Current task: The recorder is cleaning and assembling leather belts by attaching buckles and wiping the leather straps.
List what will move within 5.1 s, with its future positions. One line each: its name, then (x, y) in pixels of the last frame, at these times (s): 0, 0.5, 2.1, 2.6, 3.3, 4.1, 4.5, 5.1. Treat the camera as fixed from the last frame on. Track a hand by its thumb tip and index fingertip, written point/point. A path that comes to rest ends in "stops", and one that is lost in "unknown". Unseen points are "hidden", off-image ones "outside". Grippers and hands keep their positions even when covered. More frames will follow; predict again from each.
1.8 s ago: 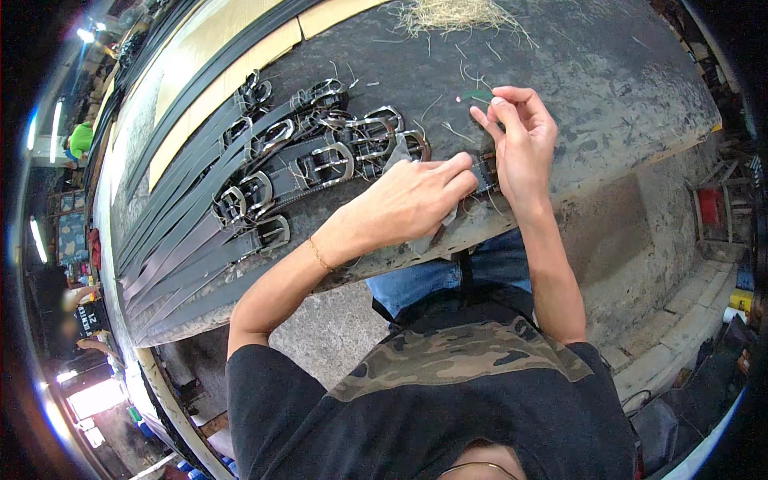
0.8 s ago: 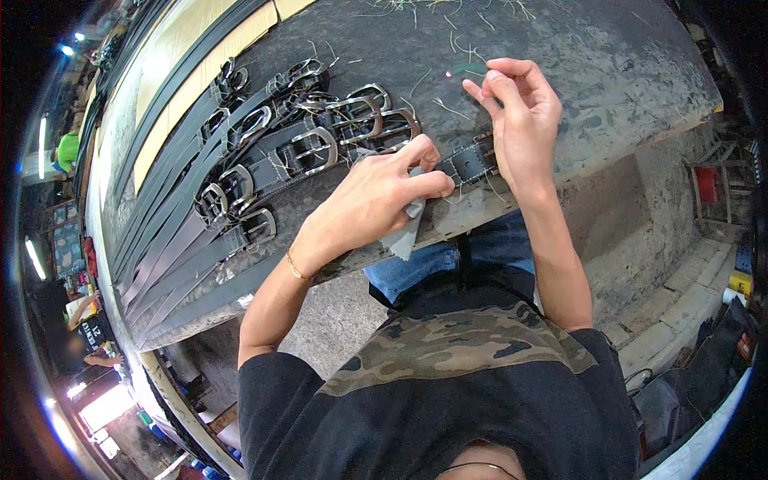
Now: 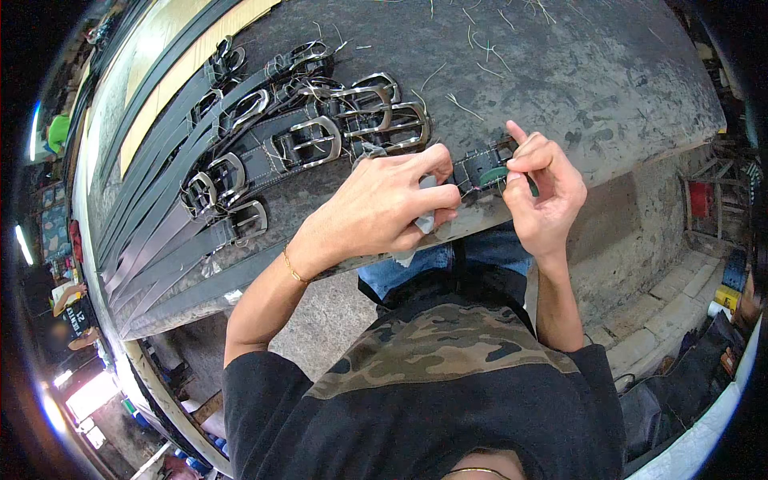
green stick with glowing tip: (494, 175) hidden hidden (549, 130) (539, 135) (511, 164) (511, 162) (658, 166)
gray cloth: (416, 222) (415, 223) (412, 226) (405, 217) (402, 179) (398, 182) (398, 180) (467, 138)
black leather belt with buckle: (306, 230) (303, 233) (298, 236) (293, 244) (314, 242) (322, 239) stops
left hand: (431, 221)/(439, 208) (440, 219)/(440, 204) (428, 224)/(442, 210) (446, 181)/(439, 168) (469, 218)/(501, 188) (469, 218)/(489, 196) (468, 220)/(488, 195) (487, 191)/(516, 140)

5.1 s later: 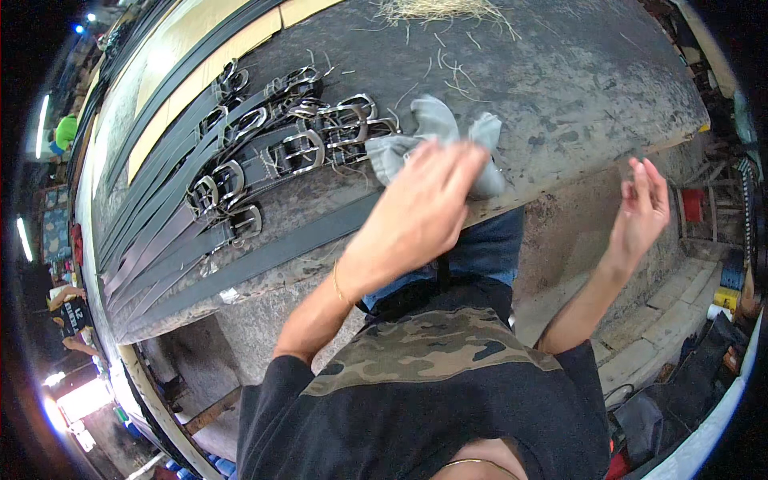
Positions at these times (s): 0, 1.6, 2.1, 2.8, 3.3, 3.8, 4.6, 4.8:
green stick with glowing tip: (631, 164) (580, 105) (483, 85) (483, 85) (454, 123) (447, 162) (473, 128) (517, 102)
gray cloth: (434, 146) (342, 209) (339, 209) (367, 210) (342, 200) (338, 202) (340, 199) (313, 91)
black leather belt with buckle: (306, 239) (290, 249) (293, 240) (288, 242) (291, 243) (290, 246) (285, 247) (292, 254)
left hand: (455, 194)/(478, 145) (415, 209)/(441, 181) (415, 199)/(428, 178) (415, 189)/(427, 169) (413, 182)/(412, 173) (414, 186)/(413, 174) (410, 165)/(406, 152) (399, 37)/outside
right hand: (640, 169)/(643, 160) (590, 115)/(595, 110) (498, 98)/(504, 96) (500, 97)/(504, 96) (477, 132)/(479, 123) (457, 168)/(463, 163) (487, 137)/(490, 132) (535, 127)/(535, 113)

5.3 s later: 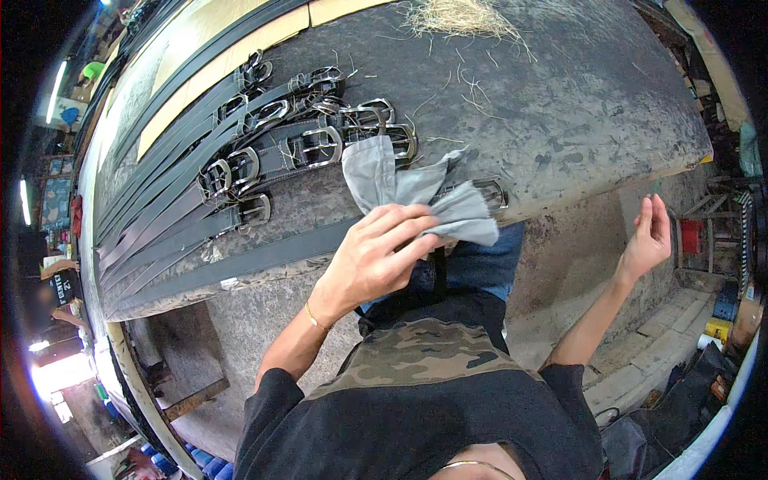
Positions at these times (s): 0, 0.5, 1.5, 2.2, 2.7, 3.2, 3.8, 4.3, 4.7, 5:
green stick with glowing tip: (599, 146) (640, 164) (663, 187) (662, 172) (658, 159) stops
gray cloth: (414, 192) (371, 183) (349, 192) (342, 190) (339, 192) (394, 336) (167, 258) (95, 187) (87, 151) (133, 143)
black leather belt with buckle: (300, 246) (300, 246) (300, 246) (300, 246) (300, 246) (258, 242) (270, 207) (212, 53) (195, 54) (216, 45)
left hand: (416, 252)/(432, 237) (456, 224)/(445, 191) (424, 236)/(417, 206) (425, 219)/(415, 190) (421, 217)/(412, 198) (436, 303)/(439, 282) (126, 288)/(130, 279) (62, 188)/(64, 189) (105, 108)/(105, 117) (142, 111)/(139, 122)
right hand: (648, 201)/(653, 193) (640, 178)/(642, 171) (668, 203)/(667, 189) (656, 154)/(656, 145) (642, 140)/(641, 119) (471, 190)/(466, 167) (495, 105)/(491, 112) outside outside outside

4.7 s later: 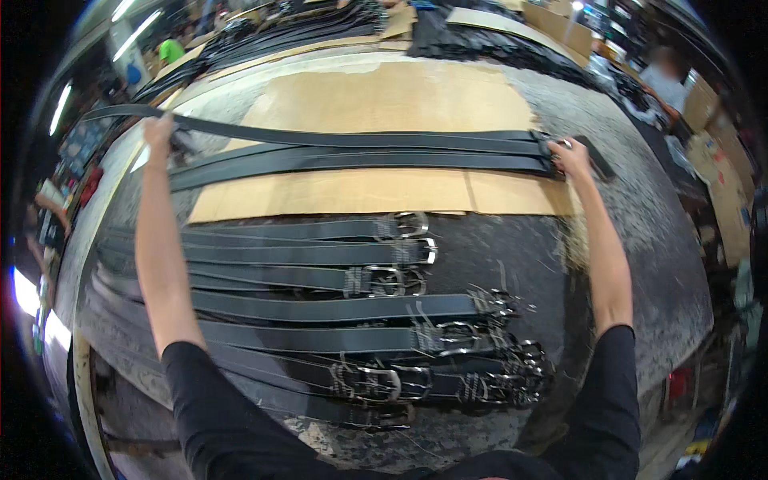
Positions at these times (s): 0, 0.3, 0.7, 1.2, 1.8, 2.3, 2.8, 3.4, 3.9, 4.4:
gray cloth: (179, 142) (226, 172) (258, 168) (240, 191) (250, 169) (285, 155) (318, 163) (342, 176) outside (541, 422)
black leather belt with buckle: (342, 139) (364, 143) (363, 147) (356, 145) (375, 144) (390, 145) (414, 145) (386, 135) stops
left hand: (218, 114)/(213, 122) (251, 148)/(242, 155) (303, 152)/(297, 146) (284, 156)/(262, 164) (301, 158)/(300, 148) (341, 157)/(332, 142) (342, 130)/(334, 122) (292, 182)/(312, 170) outside (528, 459)/(550, 452)
right hand: (571, 150)/(577, 150) (583, 152)/(595, 148) (539, 136)/(546, 123) (488, 152)/(495, 131) (472, 154)/(475, 138) (470, 157)/(471, 141) (471, 156)/(474, 137) (707, 357)/(707, 349) (680, 372)/(683, 362) (721, 373)/(727, 359)

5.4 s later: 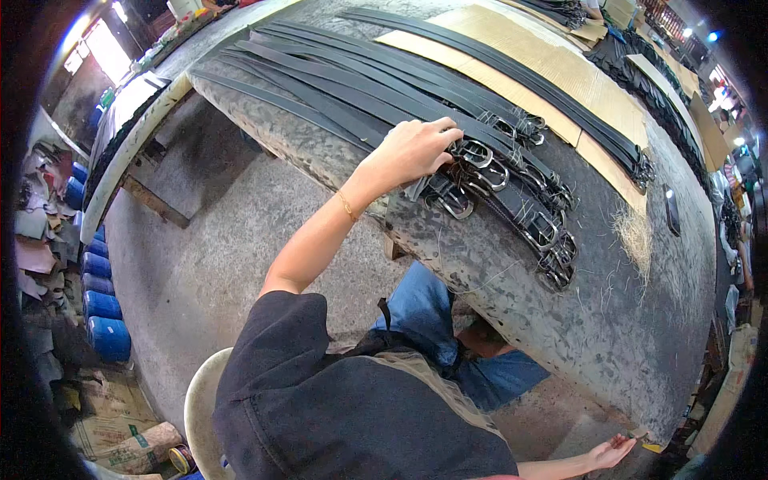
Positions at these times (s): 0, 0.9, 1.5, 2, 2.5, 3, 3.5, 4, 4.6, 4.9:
green stick with glowing tip: hidden (657, 386) (654, 384) (653, 377) (651, 377) (650, 380) (651, 377) (647, 383) (628, 325) (633, 334)
gray cloth: (422, 185) (338, 163) (358, 175) (243, 176) (271, 173) (389, 228) (526, 257) (525, 318) (529, 324) (530, 325)
black leather belt with buckle: (336, 130) (343, 134) (350, 130) (348, 145) (348, 145) (356, 141) (474, 212) (484, 230) (485, 235) (494, 237)
left hand: (448, 159)/(454, 139) (355, 142)/(344, 115) (377, 142)/(376, 139) (225, 142)/(210, 115) (264, 123)/(277, 123) (409, 196)/(425, 186) (547, 310)/(557, 301) (571, 328)/(584, 316) (580, 324)/(580, 318) (582, 321)/(583, 316)
right hand: (633, 443)/(636, 437) (647, 397)/(650, 392) (646, 394)/(650, 391) (644, 388)/(649, 384) (645, 388)/(649, 385) (643, 392)/(647, 388) (641, 386)/(645, 384) (639, 388)/(642, 386) (617, 338)/(621, 333) (619, 345)/(623, 340)

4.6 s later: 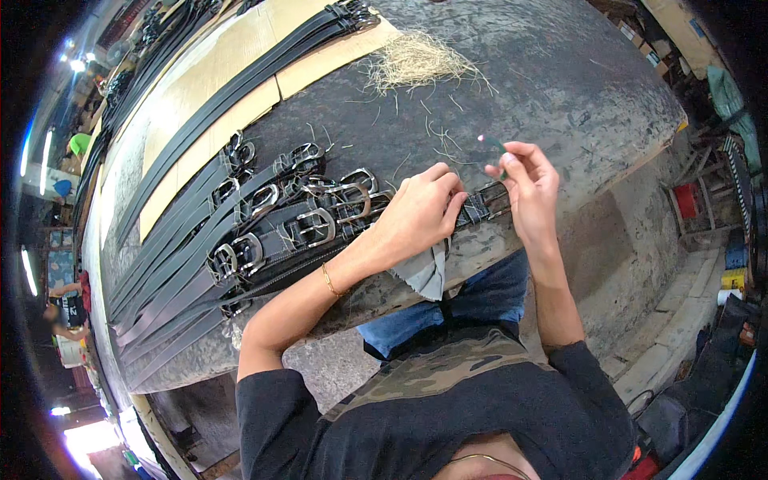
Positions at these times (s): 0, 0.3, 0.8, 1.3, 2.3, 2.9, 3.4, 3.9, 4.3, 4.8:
green stick with glowing tip: (496, 144) (513, 144) (503, 160) (486, 196) (482, 201) (482, 198) (502, 192) (495, 209) (492, 209) (543, 170)
left hand: (460, 199)/(455, 195) (456, 197)/(454, 190) (462, 208)/(455, 201) (465, 222)/(461, 211) (466, 224)/(460, 215) (467, 216)/(457, 211) (471, 217)/(456, 187) (471, 226)/(452, 196) (471, 226)/(454, 195) (462, 219)/(462, 191)
right hand: (509, 157)/(507, 146) (520, 158)/(518, 150) (511, 176)/(511, 168) (496, 204)/(505, 200) (493, 208)/(502, 205) (493, 203)/(502, 202) (512, 197)/(517, 195) (500, 210)/(507, 212) (498, 210)/(506, 210) (556, 186)/(560, 176)

